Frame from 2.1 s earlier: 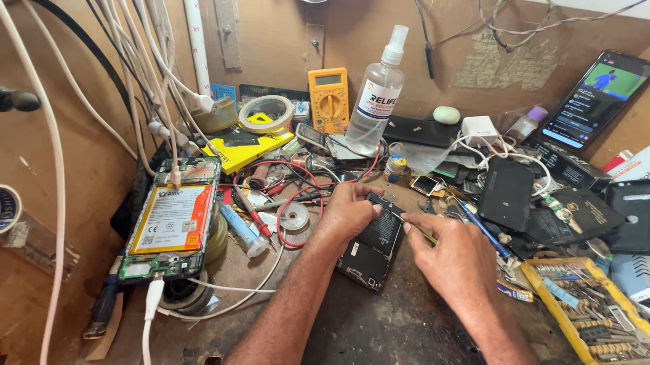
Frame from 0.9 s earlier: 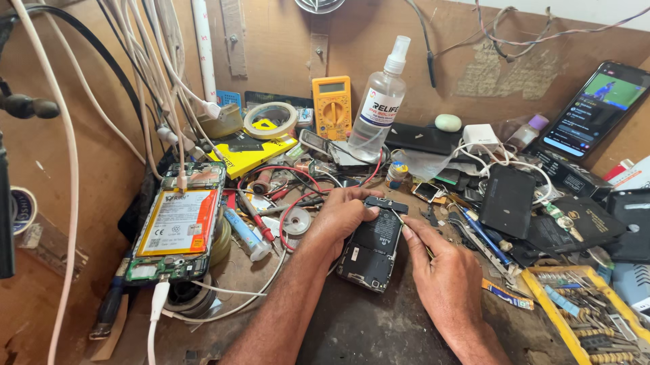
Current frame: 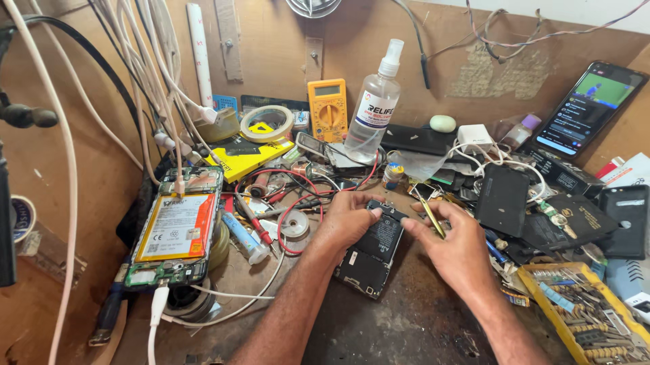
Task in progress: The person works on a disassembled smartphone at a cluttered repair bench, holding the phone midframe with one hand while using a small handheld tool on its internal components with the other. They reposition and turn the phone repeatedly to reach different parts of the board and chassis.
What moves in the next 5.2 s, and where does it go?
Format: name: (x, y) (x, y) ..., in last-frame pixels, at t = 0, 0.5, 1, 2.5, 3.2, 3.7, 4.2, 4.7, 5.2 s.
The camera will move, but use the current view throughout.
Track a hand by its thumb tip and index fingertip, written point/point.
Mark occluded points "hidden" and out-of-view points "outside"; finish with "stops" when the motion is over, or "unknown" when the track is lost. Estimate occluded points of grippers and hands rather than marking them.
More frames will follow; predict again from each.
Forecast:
opened black smartphone: (374, 251) (373, 255) (373, 254) (375, 254) (375, 257) (377, 260) (380, 263) stops
gold precision screwdriver: (431, 215) (423, 213) (411, 209) (437, 200) (455, 205) (465, 200) (429, 182) (418, 181) (410, 182)
small black phone speaker cover: (389, 211) (390, 214) (388, 214) (391, 213) (385, 212) (395, 220) (401, 225) (400, 225) (395, 220)
left hand: (381, 212)/(385, 200) (385, 215)/(389, 205) (387, 228)/(386, 211) (388, 227)/(389, 211) (402, 221)/(386, 216) (398, 225)/(391, 214) (395, 227)/(400, 220) (394, 228)/(397, 218) (393, 229)/(393, 218)
right hand: (410, 227)/(421, 214) (406, 226)/(409, 217) (406, 221)/(415, 216) (442, 200)/(443, 183) (459, 216)/(450, 179) (454, 194)/(447, 188) (421, 184)/(455, 148) (408, 184)/(436, 148) (395, 189)/(422, 149)

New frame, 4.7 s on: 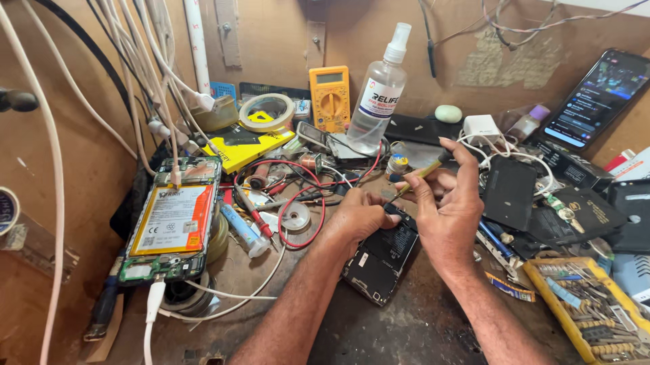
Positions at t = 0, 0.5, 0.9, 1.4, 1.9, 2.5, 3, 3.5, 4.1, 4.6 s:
small black phone speaker cover: (402, 217) (396, 212) (396, 211) (392, 211) (392, 212) (389, 211) stops
right hand: (411, 176)/(441, 139) (398, 181)/(427, 140) (405, 186)/(430, 143) (395, 179)/(427, 138) (405, 170)/(428, 134) (404, 178)/(433, 140) (393, 176)/(427, 137) (393, 175)/(429, 136) (399, 171)/(426, 133) (398, 171)/(433, 131)

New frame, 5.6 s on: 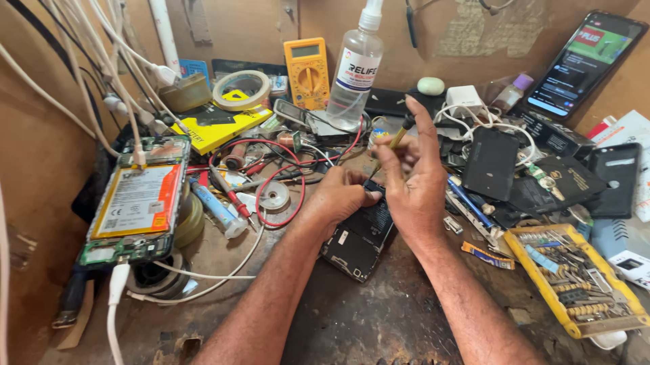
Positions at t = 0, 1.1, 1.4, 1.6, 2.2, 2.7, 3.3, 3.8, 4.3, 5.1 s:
gold precision screwdriver: (393, 143) (400, 146) (401, 147) (398, 142) (401, 146) (447, 152) (417, 177) (411, 184) (415, 183) (444, 183)
small black phone speaker cover: (375, 188) (383, 192) (382, 193) (381, 191) (380, 192) (383, 192) (375, 186) (369, 185) (372, 183) (409, 180)
left hand: (379, 197)/(381, 193) (382, 197)/(384, 187) (381, 198)/(383, 191) (380, 198)/(381, 192) (379, 197)/(382, 190) (379, 196)/(384, 185) (368, 188)/(371, 179) (371, 191)/(374, 186) (372, 191)/(375, 187) (373, 198)/(378, 180)
right hand: (379, 150)/(411, 103) (394, 147)/(419, 103) (392, 143)/(416, 103) (384, 149)/(418, 101) (392, 152)/(423, 106) (447, 151)/(485, 119) (387, 182)/(391, 181) (386, 194)/(388, 190) (390, 188)/(394, 187) (419, 186)/(423, 191)

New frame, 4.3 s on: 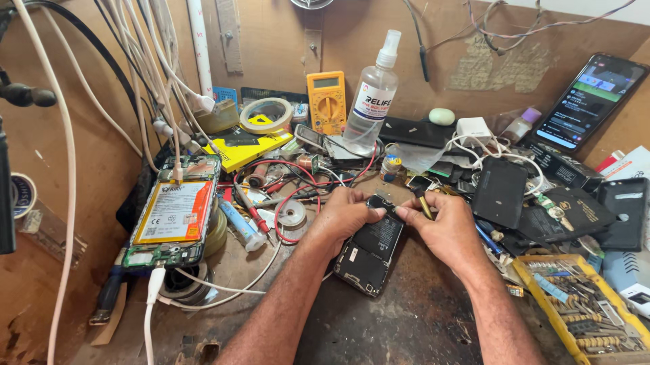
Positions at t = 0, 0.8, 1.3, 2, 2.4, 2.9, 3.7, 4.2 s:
opened black smartphone: (370, 248) (371, 250) (372, 249) (381, 241) (384, 230) (391, 204) (393, 203) (363, 188)
gold precision screwdriver: (426, 208) (455, 209) (461, 229) (466, 229) (474, 224) (456, 225) (487, 199) (438, 206)
small black phone speaker cover: (384, 206) (419, 204) (425, 230) (429, 230) (424, 227) stops
left hand: (383, 213)/(386, 210) (384, 221)/(389, 203) (386, 218)/(392, 201) (391, 211)/(396, 191) (386, 199)/(388, 180) (375, 178)/(369, 162) (392, 212)/(395, 206) (370, 197)/(367, 182)
right hand: (401, 212)/(405, 211) (429, 211)/(434, 216) (436, 233)/(448, 232) (444, 222)/(456, 230) (451, 213)/(462, 222) (424, 219)/(428, 227) (463, 175)/(456, 184) (408, 202)/(412, 202)

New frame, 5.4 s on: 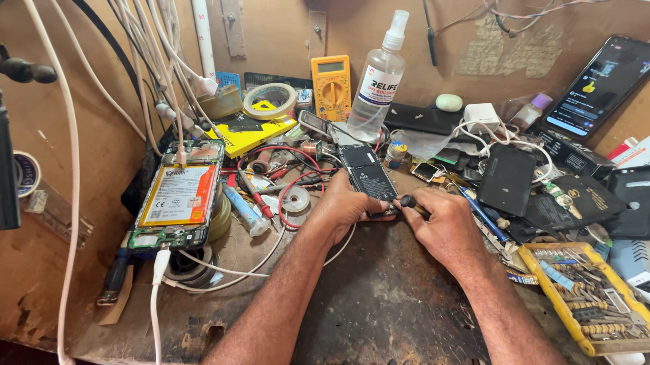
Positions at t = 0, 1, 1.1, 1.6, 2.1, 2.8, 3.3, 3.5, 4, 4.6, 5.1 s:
gold precision screwdriver: (417, 208) (411, 217) (410, 217) (429, 207) (421, 212) (414, 219) (420, 216) (414, 217) (411, 220) (437, 202) (433, 197)
right hand: (405, 208)/(409, 200) (401, 222)/(402, 204) (400, 220)/(401, 204) (408, 203)/(408, 194) (410, 215)/(404, 198) (413, 222)/(403, 200) (409, 217)/(401, 199) (411, 219)/(402, 202) (406, 220)/(403, 203) (418, 198)/(420, 189) (410, 196)/(417, 190)

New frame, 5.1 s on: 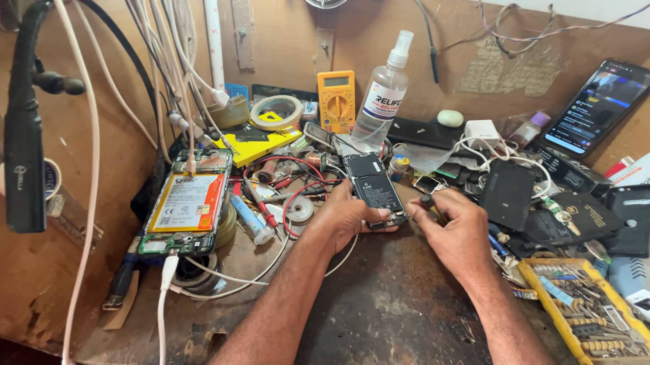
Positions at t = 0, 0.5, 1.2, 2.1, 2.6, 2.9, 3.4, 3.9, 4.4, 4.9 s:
gold precision screwdriver: (434, 210) (430, 212) (450, 201) (474, 243) (459, 245) (463, 251) (463, 251) hidden hidden hidden
dark metal tweezers: hidden hidden hidden (461, 218) (461, 218) (466, 223) (472, 222) (438, 203) (432, 217) (425, 224)
left hand: (385, 212)/(380, 185) (386, 213)/(380, 188) (383, 210)/(378, 182) (383, 211)/(384, 190) (386, 210)/(385, 189) (384, 211)/(383, 190) (386, 211)/(384, 188) (385, 208)/(380, 182) (377, 199)/(372, 165) (377, 197)/(372, 160)
right hand: (411, 208)/(418, 202) (406, 209)/(422, 213) (431, 191)/(433, 184) (480, 247)/(481, 239) (471, 237)/(476, 232) (474, 237)/(483, 236) (481, 233)/(490, 234) (430, 208)/(431, 187) (424, 215)/(422, 211) (417, 220)/(420, 217)

